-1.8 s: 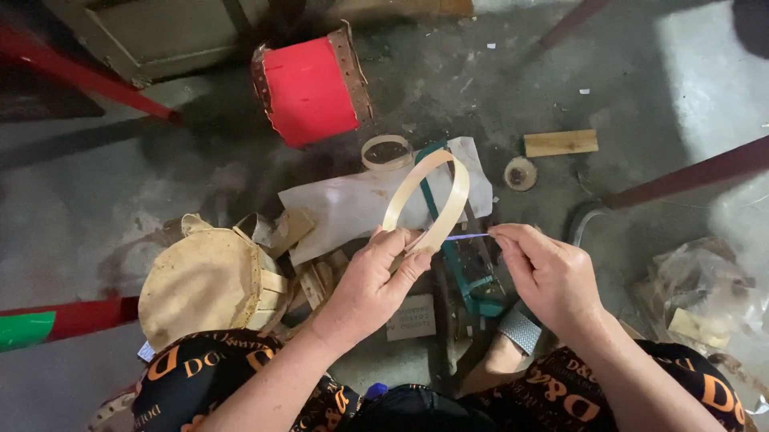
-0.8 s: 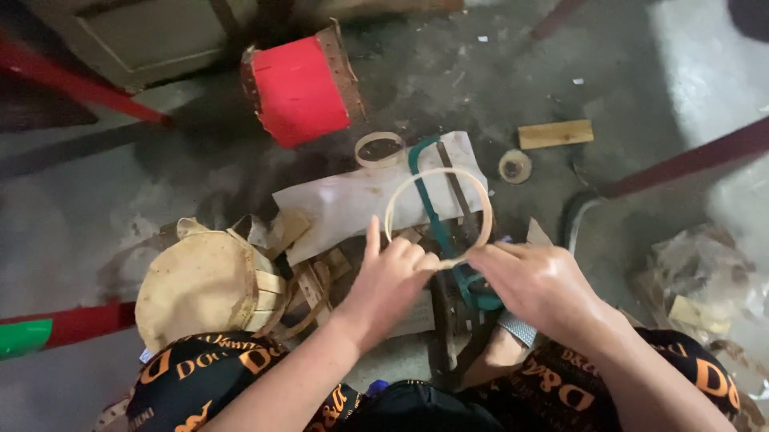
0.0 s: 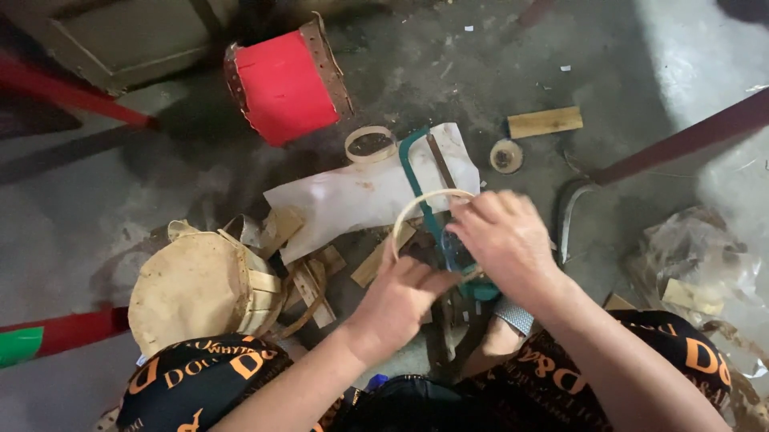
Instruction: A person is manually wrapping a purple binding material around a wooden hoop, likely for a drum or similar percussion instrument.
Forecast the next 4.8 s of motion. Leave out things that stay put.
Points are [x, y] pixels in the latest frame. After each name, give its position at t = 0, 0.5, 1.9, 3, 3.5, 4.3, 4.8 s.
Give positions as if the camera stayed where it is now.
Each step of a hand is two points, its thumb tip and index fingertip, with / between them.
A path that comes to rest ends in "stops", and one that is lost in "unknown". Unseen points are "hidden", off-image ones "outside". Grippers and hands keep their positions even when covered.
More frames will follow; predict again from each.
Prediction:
pale wooden hoop: [440, 234] [424, 209] [357, 163] [471, 258] [469, 262] [420, 215] [375, 179]
purple binding string: [448, 248] [424, 225] [454, 224] [502, 254] [498, 249] [424, 237] [431, 227]
left hand: [432, 297]/[459, 278] [407, 236]/[418, 229] [350, 195]/[359, 186] [447, 323]/[466, 299] [451, 327]/[471, 303] [400, 234]/[411, 225] [379, 213]/[377, 198]
right hand: [453, 226]/[451, 200] [430, 247]/[430, 220] [514, 251]/[514, 285] [567, 164]/[552, 203] [547, 166]/[519, 181] [426, 266]/[431, 257] [473, 257]/[465, 270]

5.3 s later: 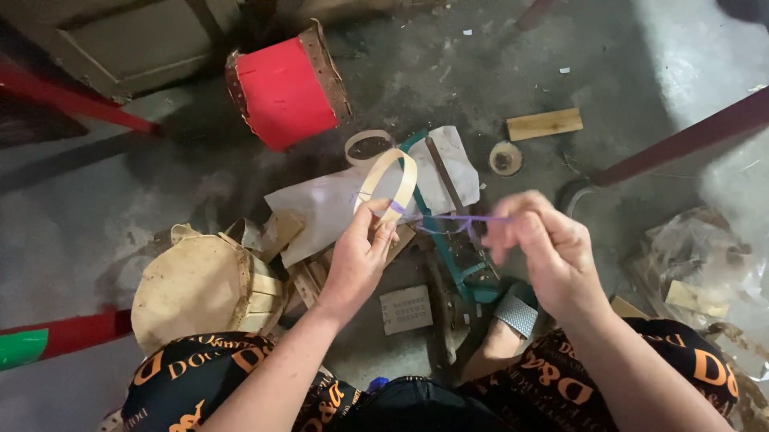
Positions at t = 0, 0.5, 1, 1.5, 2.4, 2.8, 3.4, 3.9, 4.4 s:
pale wooden hoop: [387, 192] [418, 213] [416, 213] [410, 207] [396, 193] [436, 228] [462, 249] [470, 267] [444, 285]
purple binding string: [451, 218] [440, 239] [446, 244] [439, 240] [424, 244] [445, 286] [495, 260] [513, 239] [571, 209]
left hand: [389, 224]/[392, 208] [421, 248]/[431, 233] [426, 254]/[433, 239] [415, 246]/[427, 229] [398, 226]/[401, 217] [423, 279]/[430, 267] [451, 299]/[453, 292] [454, 316]/[467, 301] [434, 317]/[433, 322]
right hand: [523, 214]/[506, 253] [438, 247]/[442, 226] [439, 245]/[444, 235] [442, 245]/[446, 238] [410, 314]/[413, 308] [459, 266]/[445, 272] [572, 163]/[544, 180] [606, 140]/[578, 162] [639, 169]/[644, 178]

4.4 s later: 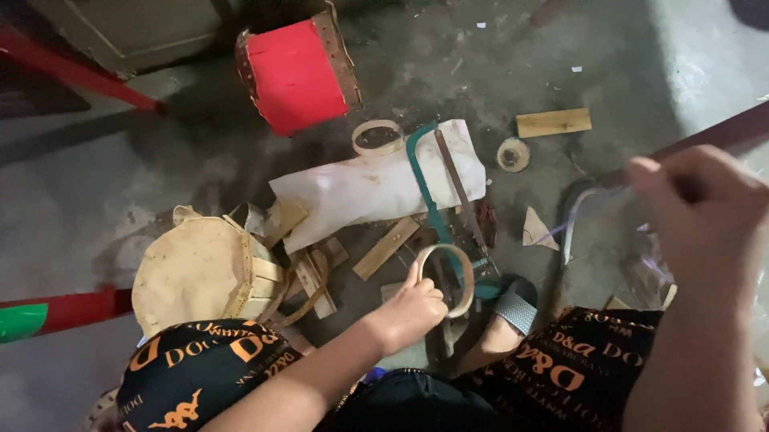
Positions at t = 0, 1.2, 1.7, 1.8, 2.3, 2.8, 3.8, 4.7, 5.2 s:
pale wooden hoop: [443, 281] [407, 172] [396, 177] [398, 181] [436, 212] [442, 218] [442, 209] [390, 172] [397, 181]
purple binding string: [577, 210] [416, 215] [422, 218] [426, 223] [467, 251] [485, 224] [427, 223] [415, 220] [445, 244]
left hand: [432, 312]/[432, 317] [393, 206]/[397, 191] [403, 209]/[407, 192] [407, 219]/[405, 193] [436, 258]/[434, 254] [438, 274]/[454, 253] [423, 233]/[427, 229] [403, 211]/[401, 202] [409, 225]/[406, 225]
right hand: [647, 173]/[652, 182] [453, 247]/[440, 247] [450, 255]/[443, 251] [456, 255]/[445, 253] [504, 219]/[482, 228] [576, 178]/[556, 177] [466, 249]/[455, 227] [443, 262]/[435, 260] [496, 272]/[482, 280]

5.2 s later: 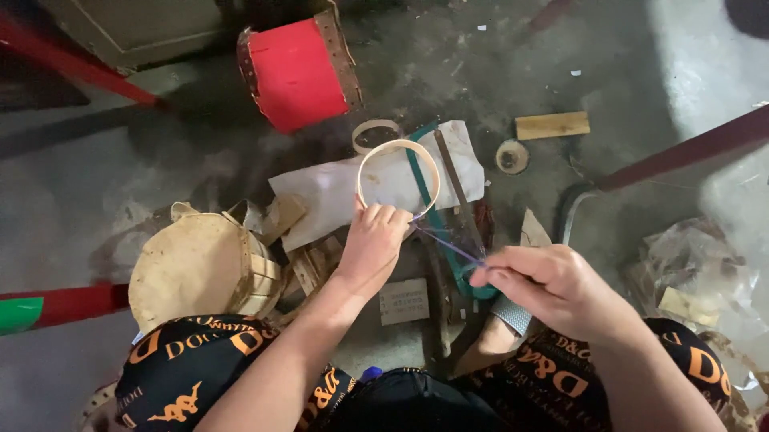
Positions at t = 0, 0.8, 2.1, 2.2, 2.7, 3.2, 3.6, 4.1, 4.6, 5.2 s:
pale wooden hoop: [398, 181] [486, 265] [400, 178] [400, 179] [452, 212] [428, 219] [426, 239] [432, 208] [418, 193] [389, 177]
purple binding string: [445, 244] [520, 246] [423, 231] [423, 231] [464, 247] [457, 232] [433, 254] [418, 227] [404, 221] [432, 237]
left hand: [409, 225]/[406, 225] [462, 319]/[476, 308] [410, 215]/[406, 212] [409, 212]/[404, 210] [449, 265]/[448, 258] [427, 260]/[434, 252] [423, 257]/[427, 253] [414, 222]/[413, 226] [403, 216]/[404, 214] [403, 207]/[402, 202]
right hand: [495, 272]/[481, 279] [605, 176]/[583, 180] [455, 276]/[443, 277] [454, 281]/[440, 284] [500, 216]/[477, 232] [577, 192]/[552, 173] [673, 167]/[668, 142] [447, 277]/[424, 238] [413, 273]/[422, 248] [470, 287]/[484, 308]

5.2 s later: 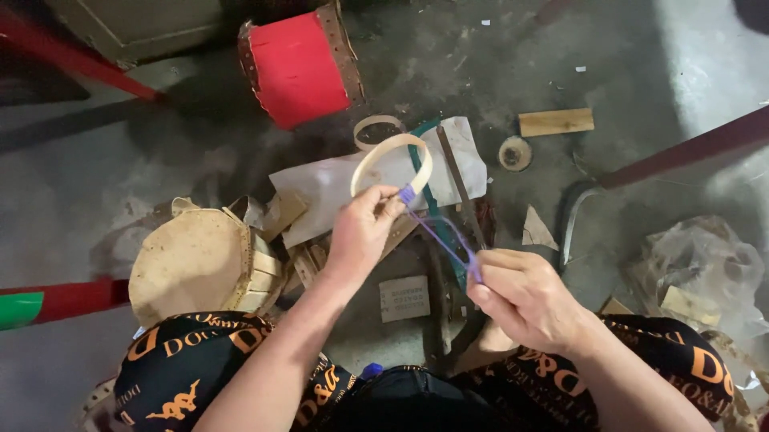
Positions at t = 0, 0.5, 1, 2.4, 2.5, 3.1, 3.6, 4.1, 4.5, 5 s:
pale wooden hoop: [392, 173] [441, 226] [488, 255] [424, 192] [419, 187] [418, 183] [418, 210] [427, 217] [416, 211] [440, 227]
purple binding string: [435, 234] [495, 236] [501, 242] [436, 231] [435, 229] [433, 239] [438, 257] [445, 257] [442, 257] [457, 267]
left hand: [406, 203]/[405, 199] [441, 269]/[437, 267] [459, 305]/[468, 299] [431, 228]/[429, 221] [428, 224]/[426, 223] [434, 238]/[417, 229] [417, 260]/[418, 257] [410, 266]/[415, 257] [413, 256]/[413, 247] [424, 274]/[425, 266]
right hand: [472, 286]/[487, 306] [538, 252]/[507, 273] [589, 159]/[557, 173] [453, 256]/[457, 264] [453, 249]/[463, 254] [442, 283]/[449, 283] [444, 284]/[441, 279] [457, 274]/[467, 274] [443, 305]/[460, 306] [462, 293]/[473, 294]

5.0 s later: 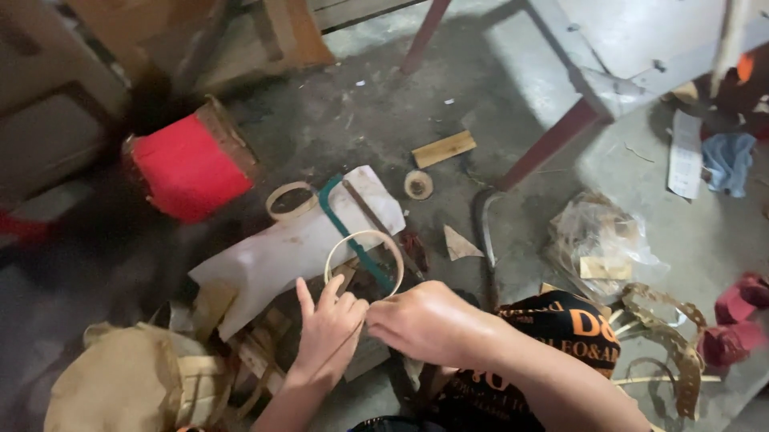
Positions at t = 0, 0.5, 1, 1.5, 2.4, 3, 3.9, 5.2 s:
pale wooden hoop: [364, 268] [368, 279] [361, 269] [388, 292] [345, 276] [343, 267] [349, 292] [353, 299]
purple binding string: [370, 307] [373, 308] [345, 284] [371, 313] [370, 298] [331, 290] [358, 314] [378, 325]
left hand: [361, 317]/[360, 309] [375, 318]/[371, 316] [342, 287]/[346, 301] [364, 317]/[369, 330] [351, 323]/[329, 317] [336, 295]/[325, 290] [346, 316]/[356, 328] [359, 341]/[362, 322]
right hand: [380, 330]/[391, 328] [410, 286]/[418, 277] [371, 306]/[379, 304] [347, 302]/[335, 303] [371, 301]/[358, 288] [351, 315]/[343, 321] [352, 303]/[348, 302] [382, 299]/[378, 298]

